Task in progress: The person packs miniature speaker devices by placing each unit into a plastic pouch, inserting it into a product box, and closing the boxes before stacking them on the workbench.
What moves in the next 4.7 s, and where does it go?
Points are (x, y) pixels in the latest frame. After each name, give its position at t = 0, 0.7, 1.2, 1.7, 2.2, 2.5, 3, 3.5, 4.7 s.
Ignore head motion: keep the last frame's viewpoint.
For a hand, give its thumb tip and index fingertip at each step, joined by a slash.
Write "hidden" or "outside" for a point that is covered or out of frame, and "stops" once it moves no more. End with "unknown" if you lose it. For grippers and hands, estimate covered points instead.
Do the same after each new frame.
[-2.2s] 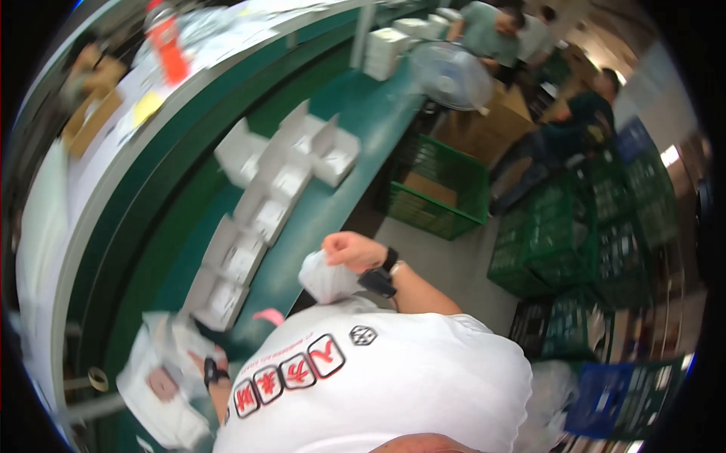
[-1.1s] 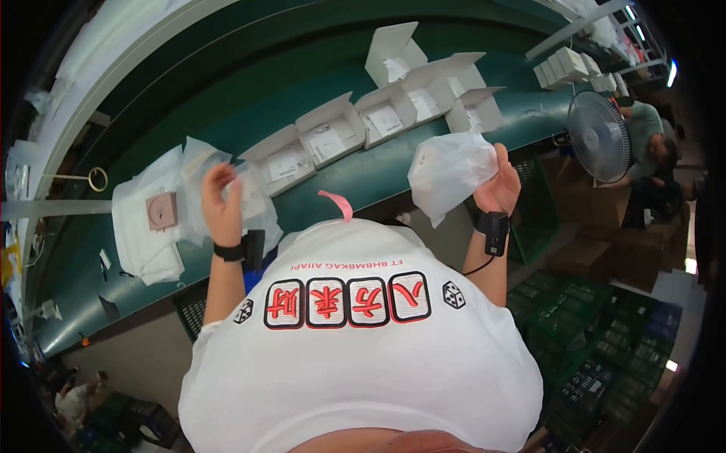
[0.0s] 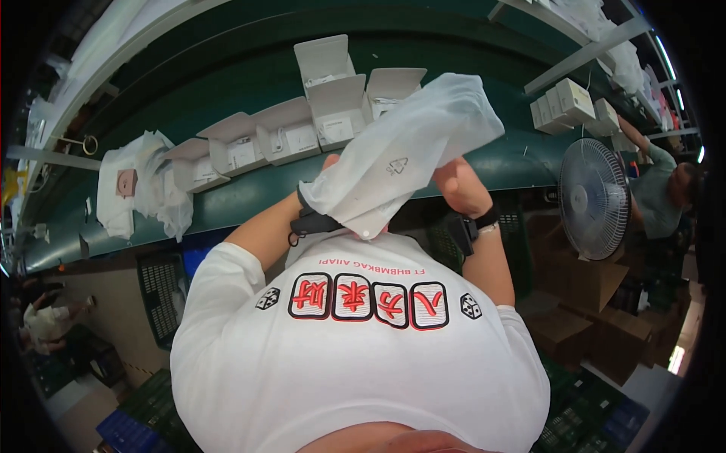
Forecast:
white speaker in plastic pouch: (380, 176) (391, 190) (401, 200) (400, 206) (413, 142) (395, 142) (397, 149) (413, 150) hidden
open white product box: (397, 140) (397, 140) (397, 140) (397, 140) (397, 140) (395, 144) (400, 148) (413, 150) (403, 146)
left hand: (350, 143)/(405, 166) (360, 157)/(368, 155) (367, 207)/(389, 181) (389, 225)/(404, 194) (362, 178)/(364, 152) (363, 177)/(377, 160) (363, 184)/(383, 168) (305, 160)/(303, 151) (170, 229)/(160, 228)
right hand: (445, 165)/(433, 134) (458, 147)/(455, 167) (448, 172)/(443, 178) (413, 231)/(407, 198) (419, 166)/(431, 141) (407, 155)/(409, 130) (393, 160)/(396, 147) (411, 162)/(417, 148) (367, 148)/(360, 135)

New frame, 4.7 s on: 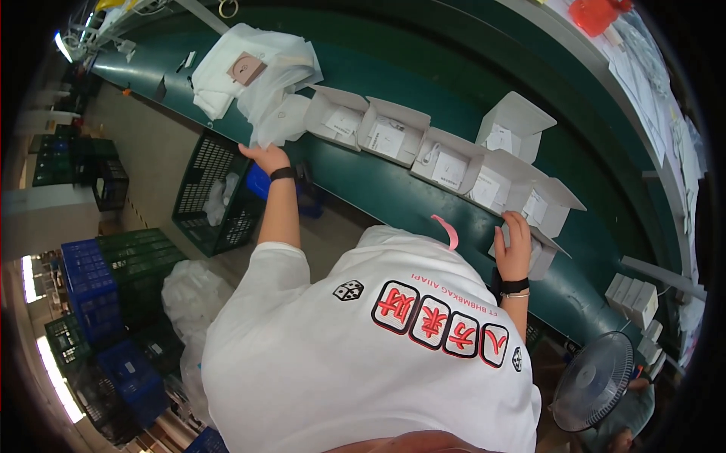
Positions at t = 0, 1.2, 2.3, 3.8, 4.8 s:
white speaker in plastic pouch: (284, 119) (427, 212) (539, 255) (559, 324) (557, 280)
open white product box: (528, 253) (551, 263) hidden (561, 265) (569, 269)
open white product box: (543, 206) (543, 206) (543, 206) (543, 206) (531, 262)
left hand: (265, 144)/(256, 136) (349, 153)/(343, 160) (494, 242)/(508, 218) (533, 266)/(530, 255) (505, 237)/(505, 222)
right hand: (502, 230)/(506, 215) (491, 255)/(495, 225) (572, 241)/(560, 258) (550, 330)/(556, 318) (537, 272)/(557, 260)

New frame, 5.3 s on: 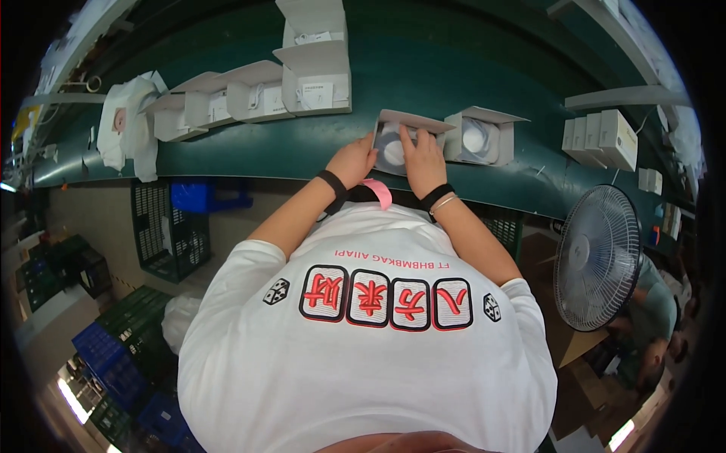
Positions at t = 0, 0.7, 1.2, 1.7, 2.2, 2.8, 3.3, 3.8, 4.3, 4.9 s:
white speaker in plastic pouch: (396, 148) (352, 145) (252, 129) (252, 129) (252, 129) (252, 129) (252, 129) hidden hidden hidden
white speaker in plastic pouch: (142, 144) (142, 144) (148, 144) (132, 143) (183, 105) (210, 141) (232, 168) (257, 102) (292, 109) (302, 115)
open white product box: (406, 145) (357, 142) (266, 123) stops
open white product box: (315, 82) (315, 82) (315, 82) (315, 82) (315, 82) (315, 82) (315, 82) (315, 82) (300, 100) (313, 105)
left hand: (375, 152)/(370, 136) (177, 158)/(163, 168) (140, 166)/(137, 159) (117, 151)/(117, 136) (158, 161)/(141, 138) (196, 167)/(188, 138) (210, 182)/(223, 155) (239, 115)/(243, 100) (265, 119)/(267, 99) (272, 125)/(277, 107)
right hand: (403, 156)/(405, 133) (393, 177)/(392, 153) (259, 169)/(256, 149) (148, 161)/(139, 118) (202, 58)/(189, 77) (268, 84)/(252, 97) (252, 163)/(257, 161) (258, 123)/(275, 92) (295, 110)/(299, 88) (305, 129)/(307, 96)

